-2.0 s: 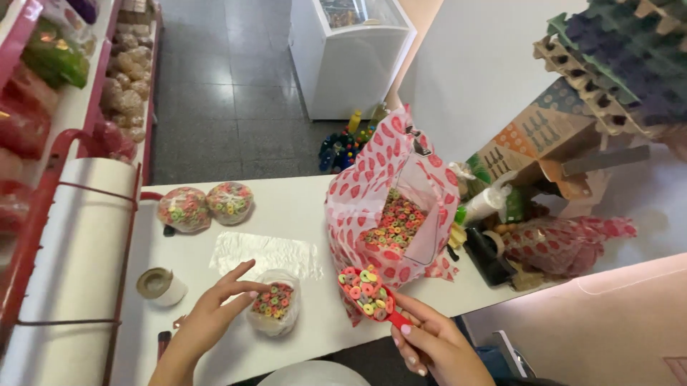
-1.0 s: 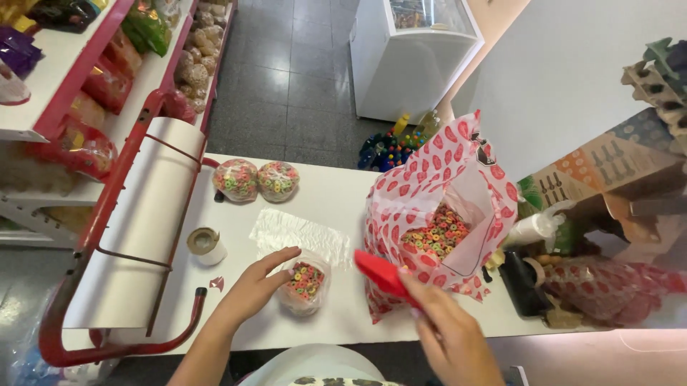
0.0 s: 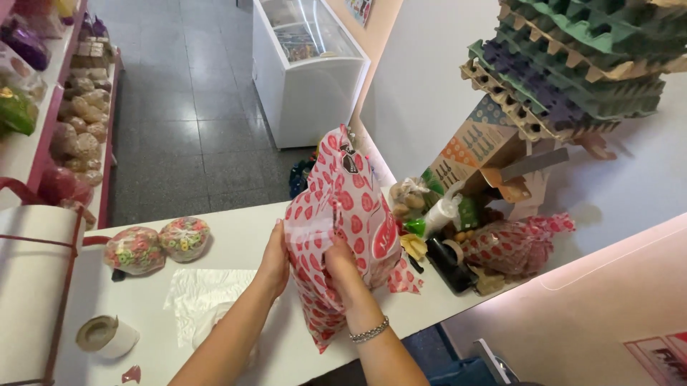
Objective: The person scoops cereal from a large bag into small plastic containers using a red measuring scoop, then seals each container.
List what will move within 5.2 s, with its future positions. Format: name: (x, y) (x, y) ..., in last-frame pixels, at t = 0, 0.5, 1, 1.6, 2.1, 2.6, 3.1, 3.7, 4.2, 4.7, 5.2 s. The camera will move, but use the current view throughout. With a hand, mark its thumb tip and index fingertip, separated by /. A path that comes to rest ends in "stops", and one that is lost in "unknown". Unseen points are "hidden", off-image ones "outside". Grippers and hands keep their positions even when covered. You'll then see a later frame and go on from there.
red measuring scoop: (336, 237) (330, 238) (357, 285) (254, 332) (335, 290) (328, 252) stops
small clear plastic bag of cereal: (220, 325) (220, 325) (220, 325) (234, 344) (230, 339) (234, 333) (236, 352) (242, 359) (246, 360) (253, 361) (244, 360)
left hand: (282, 211)/(294, 208) (264, 250)/(264, 241) (216, 293)/(233, 279) (217, 327)/(230, 306) (181, 349)/(221, 309) (209, 324)/(222, 318) (210, 365)/(205, 360) outside/(209, 384) (215, 345)/(224, 353) (237, 324)/(231, 331) (238, 339)/(237, 337)
right hand: (322, 233)/(325, 236) (343, 256)/(347, 236) (382, 305)/(377, 281) (279, 342)/(262, 321) (377, 332)/(356, 291) (256, 374)/(243, 346) (258, 338)/(254, 335) (278, 353)/(283, 346) (272, 383)/(247, 352) (243, 334)/(238, 330) (258, 320)/(251, 323)

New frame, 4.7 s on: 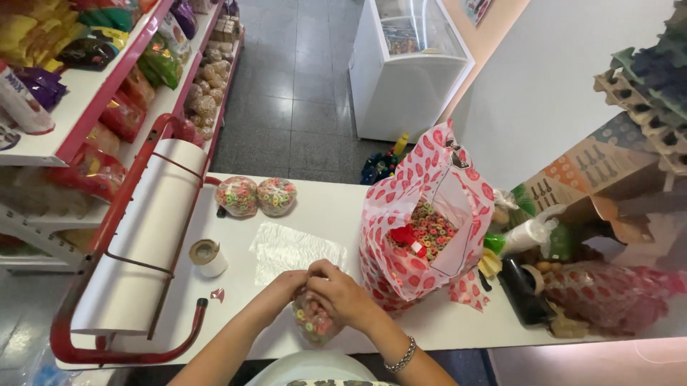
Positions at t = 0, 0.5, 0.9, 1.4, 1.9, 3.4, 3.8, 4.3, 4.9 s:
small clear plastic bag of cereal: (316, 317) (309, 314) (310, 306) (302, 295) (300, 297) (304, 312) (303, 311) (301, 294) (313, 310)
left hand: (308, 281)/(302, 286) (307, 295)/(306, 292) (308, 284)/(314, 285) (300, 290)/(308, 283) (298, 300)/(294, 299) (304, 300)/(309, 292) (301, 295)/(305, 285) (304, 298)/(308, 298) (311, 311)/(294, 281)
right hand: (312, 291)/(308, 287) (327, 283)/(321, 283) (309, 283)/(306, 281) (307, 302)/(302, 289) (307, 297)/(301, 288) (314, 291)/(308, 289) (308, 289)/(303, 286) (304, 305)/(307, 303) (332, 309)/(330, 310)

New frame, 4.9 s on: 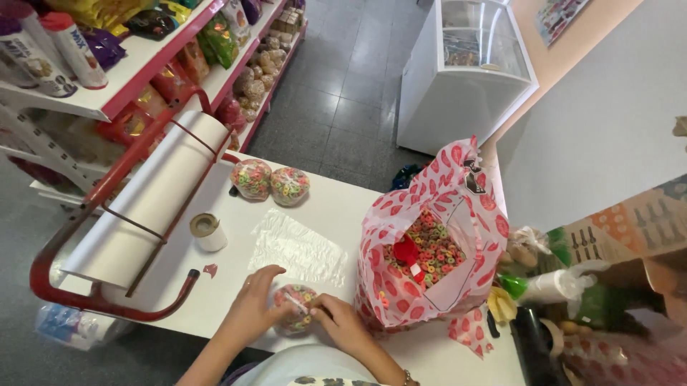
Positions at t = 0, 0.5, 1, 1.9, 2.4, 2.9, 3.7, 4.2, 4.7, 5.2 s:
small clear plastic bag of cereal: (294, 308) (256, 204) (239, 208) stops
small clear plastic bag: (299, 247) (299, 247) (292, 247) (282, 238) (285, 259) (294, 271) (287, 284) (298, 288) (297, 313) (296, 280)
left hand: (291, 308)/(283, 273) (267, 222)/(259, 190) (330, 263)/(331, 264) (279, 241)/(281, 237) (288, 261)/(289, 249) (295, 268)/(290, 269) (274, 267)/(271, 258) (282, 290)/(285, 287) (258, 308)/(256, 320) (263, 297)/(256, 302)
right hand: (313, 311)/(311, 312) (336, 321)/(335, 328) (328, 324)/(328, 330) (398, 306)/(389, 298) unknown

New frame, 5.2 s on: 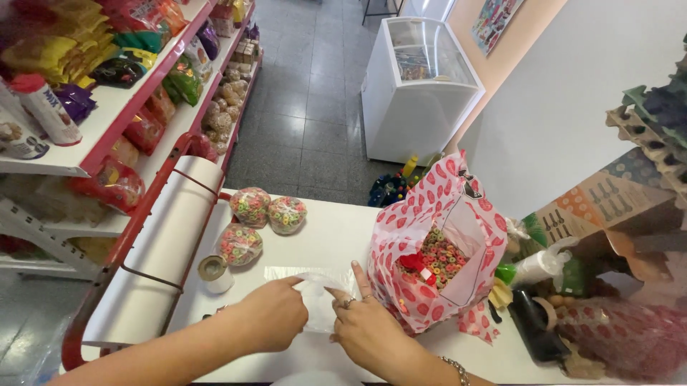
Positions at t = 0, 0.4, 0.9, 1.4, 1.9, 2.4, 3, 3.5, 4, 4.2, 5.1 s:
red measuring scoop: (415, 264) (415, 264) (415, 264) (418, 251) (419, 254) (419, 258) (432, 267) (439, 286) (374, 315) (360, 314) (442, 276)
small clear plastic bag: (319, 303) (312, 321) (333, 299) (336, 272) (347, 253) (356, 265) (337, 322) (352, 299) (355, 315) (354, 314) (322, 316)
left hand: (292, 327)/(285, 333) (288, 325)/(273, 338) (297, 316)/(294, 313) (306, 274)/(314, 280) (369, 267)/(379, 268) (340, 273)/(347, 278) (316, 329)/(314, 333) (324, 318)/(326, 321) (332, 327)/(327, 332) (330, 336)/(326, 338) (323, 293)/(337, 292)
right hand: (334, 337)/(345, 332) (337, 339)/(337, 341) (377, 324)/(362, 307) (431, 271)/(435, 261) (415, 274)/(411, 279) (421, 260)/(417, 263) (450, 290)/(439, 288) (465, 315)/(454, 316) (402, 331)/(396, 328) (379, 327)/(382, 327) (478, 323)/(476, 292)

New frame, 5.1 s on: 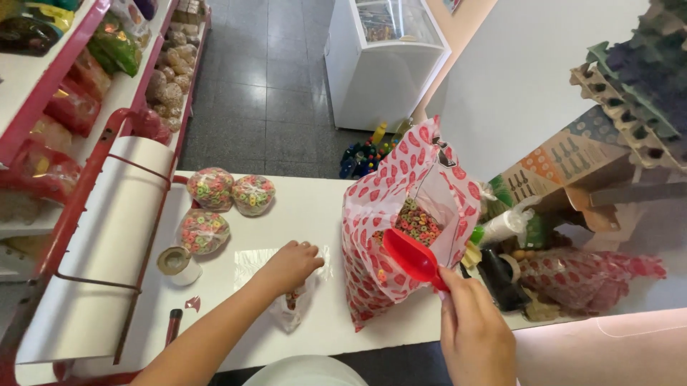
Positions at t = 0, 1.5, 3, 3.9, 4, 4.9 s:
red measuring scoop: (411, 256) (378, 238) (384, 290) (325, 295) (382, 285) (373, 230)
small clear plastic bag: (294, 300) (305, 263) (308, 290) (303, 294) (302, 293) (310, 302)
left hand: (294, 276)/(308, 274) (356, 226)/(364, 212) (295, 270)/(296, 271) (292, 282)/(293, 284) (291, 277)/(289, 268) (355, 188)/(361, 188)
right hand: (448, 299)/(445, 270) (380, 244)/(374, 246) (421, 320)/(409, 305) (370, 326)/(352, 295) (433, 328)/(414, 290) (368, 228)/(365, 223)

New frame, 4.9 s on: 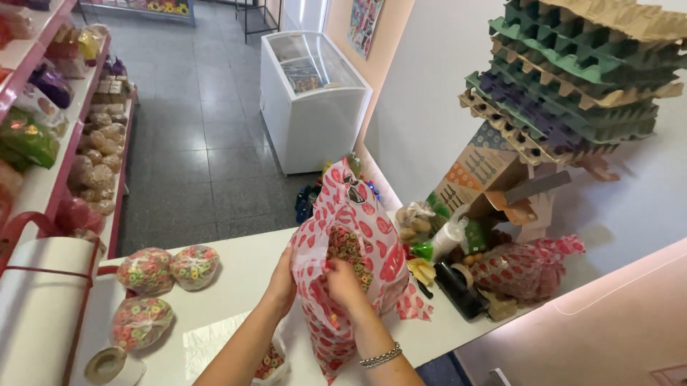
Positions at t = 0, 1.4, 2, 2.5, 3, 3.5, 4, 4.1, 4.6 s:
red measuring scoop: (328, 268) (297, 348) (292, 336) (354, 247) (339, 252) (327, 255) (343, 263) (348, 269) (352, 296)
left hand: (293, 234)/(302, 231) (254, 356)/(257, 344) (251, 364)/(260, 347) (270, 306)/(276, 286) (296, 231)/(311, 228) (285, 250)/(295, 238) (254, 322)/(262, 305) (248, 338)/(256, 323) (254, 358)/(261, 348)
right hand: (323, 267)/(320, 263) (331, 373)/(315, 358) (331, 366)/(312, 337) (373, 289)/(370, 260) (327, 276)/(326, 268) (331, 262)/(329, 250) (357, 293)/(355, 274) (365, 304)/(363, 286) (381, 339)/(371, 316)

